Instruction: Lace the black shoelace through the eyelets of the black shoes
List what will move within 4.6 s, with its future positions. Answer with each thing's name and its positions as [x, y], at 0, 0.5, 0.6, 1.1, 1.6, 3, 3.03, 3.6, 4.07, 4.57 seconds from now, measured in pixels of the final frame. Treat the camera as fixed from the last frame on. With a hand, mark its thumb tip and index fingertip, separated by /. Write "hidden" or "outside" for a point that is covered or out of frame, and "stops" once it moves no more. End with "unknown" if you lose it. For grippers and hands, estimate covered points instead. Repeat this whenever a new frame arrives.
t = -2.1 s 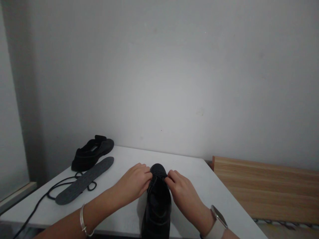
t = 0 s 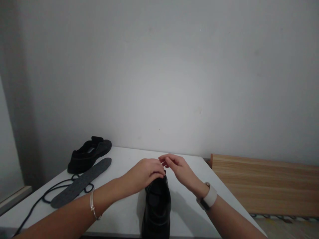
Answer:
black shoelace: [164, 171] [163, 172] [161, 170] [157, 173] [159, 170] [160, 176] [161, 176] [165, 179] [162, 175] [163, 176]
left hand: [164, 175]/[167, 179] [161, 169]/[166, 170] [160, 168]/[163, 169] [158, 176]/[159, 165] [155, 170]/[159, 170] [161, 171]/[160, 172] [161, 171]/[161, 172] [164, 179]/[166, 179] [165, 180]/[163, 182] [161, 177]/[164, 179]
right hand: [164, 157]/[158, 162] [162, 168]/[162, 175] [161, 168]/[161, 174] [158, 169]/[159, 174] [162, 169]/[162, 173] [175, 171]/[174, 171] [174, 171]/[173, 171] [163, 166]/[163, 168] [164, 168]/[161, 168] [160, 176]/[158, 179]

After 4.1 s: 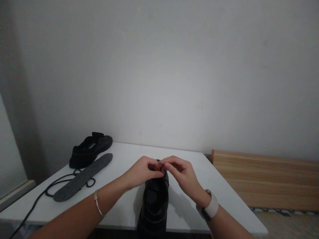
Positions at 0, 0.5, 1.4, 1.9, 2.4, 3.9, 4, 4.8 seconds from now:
black shoe: [155, 199] [155, 199] [150, 194] [167, 187] [204, 165] [198, 166] stops
black shoe: [90, 150] [90, 150] [90, 150] [91, 149] [95, 138] [155, 189] [155, 189] [161, 186]
gray insole: [83, 177] [83, 177] [83, 177] [83, 177] [83, 177] hidden [110, 171] [178, 173]
black shoelace: [162, 171] [163, 172] [154, 177] [168, 170] [206, 156] stops
left hand: [165, 175]/[163, 177] [161, 173]/[165, 174] [122, 163]/[121, 153] [85, 156]/[88, 151] [92, 147]/[88, 149] unknown
right hand: [165, 163]/[161, 163] [160, 171]/[159, 174] [153, 212]/[156, 193] [181, 205]/[179, 206] [209, 171]/[208, 169] [181, 189]/[174, 189] [171, 194]/[166, 178] [171, 159]/[172, 161]

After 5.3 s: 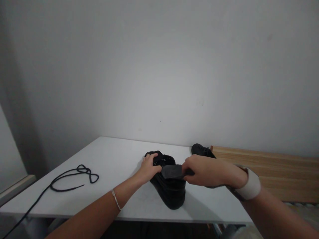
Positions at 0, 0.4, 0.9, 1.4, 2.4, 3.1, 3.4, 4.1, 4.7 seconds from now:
black shoe: [166, 182] [166, 184] [167, 183] [165, 187] [163, 185] stops
black shoelace: [71, 176] [71, 176] [71, 176] [71, 176] [71, 176] [79, 171] [130, 195] [176, 177] [172, 149]
left hand: [159, 168]/[158, 154] [158, 170]/[159, 155] [158, 169]/[159, 154] [157, 169]/[161, 154] [144, 163]/[149, 159] [74, 168]/[74, 170] [139, 163]/[141, 168] [159, 151]/[159, 149] [162, 128]/[162, 127]
right hand: [189, 176]/[190, 182] [163, 170]/[160, 168] [164, 177]/[164, 173] [170, 184]/[170, 187] [164, 170]/[164, 174] [169, 160]/[169, 165] [143, 166]/[140, 175] [160, 159]/[153, 151] [176, 127]/[173, 131]

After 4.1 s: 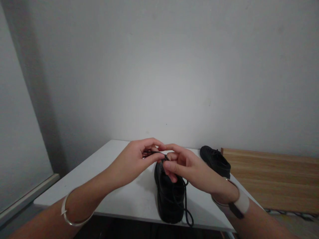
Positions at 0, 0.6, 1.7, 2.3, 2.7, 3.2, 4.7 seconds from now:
black shoelace: [179, 178] [175, 151] [153, 163] [168, 156] [171, 160] [148, 173] [168, 152]
left hand: [163, 154]/[164, 151] [166, 131]/[166, 130] [117, 134]/[116, 134] [157, 166]/[159, 168] [159, 164]/[160, 167] [165, 162]/[162, 167] [155, 170]/[154, 169]
right hand: [165, 161]/[158, 153] [179, 130]/[176, 134] [211, 142]/[210, 142] [177, 163]/[177, 165] [178, 165]/[176, 167] [175, 162]/[172, 164] [169, 147]/[170, 146]

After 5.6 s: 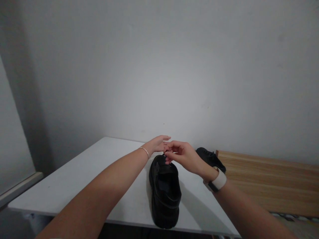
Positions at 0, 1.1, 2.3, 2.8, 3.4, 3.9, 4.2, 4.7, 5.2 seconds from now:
black shoelace: [165, 155] [180, 134] [182, 125] [179, 125] [179, 135] [164, 159] [163, 162] stops
left hand: [176, 136]/[176, 139] [171, 161]/[173, 160] [167, 164]/[161, 162] [167, 180]/[165, 166] [193, 111]/[191, 115] [126, 118]/[129, 118] [125, 142]/[128, 142] [151, 166]/[150, 170] [155, 166]/[153, 169]
right hand: [164, 154]/[164, 152] [199, 100]/[201, 99] [200, 86]/[201, 82] [195, 74]/[197, 72] [190, 86]/[193, 85] [232, 134]/[235, 131] [214, 158]/[211, 155] [176, 169]/[174, 171] [176, 169]/[174, 171]

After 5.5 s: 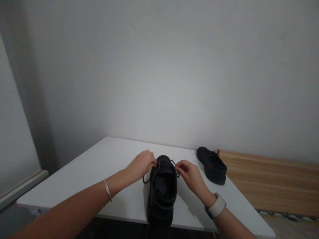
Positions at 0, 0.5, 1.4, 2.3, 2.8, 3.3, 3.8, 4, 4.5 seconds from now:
black shoelace: [163, 163] [165, 163] [171, 149] [170, 153] [163, 163] [165, 166] [165, 165] [166, 165] [167, 167]
left hand: [155, 164]/[156, 168] [163, 165]/[162, 164] [170, 115]/[170, 115] [169, 124]/[171, 122] [138, 149]/[140, 147] [156, 167]/[157, 169] [158, 167]/[156, 168] [157, 168]/[157, 169] [165, 171]/[166, 169]
right hand: [176, 168]/[175, 170] [172, 165]/[170, 168] [194, 114]/[195, 115] [188, 129]/[188, 133] [195, 158]/[194, 160] [176, 171]/[176, 173] [177, 170]/[177, 173] [177, 171]/[177, 173] [174, 171]/[170, 168]

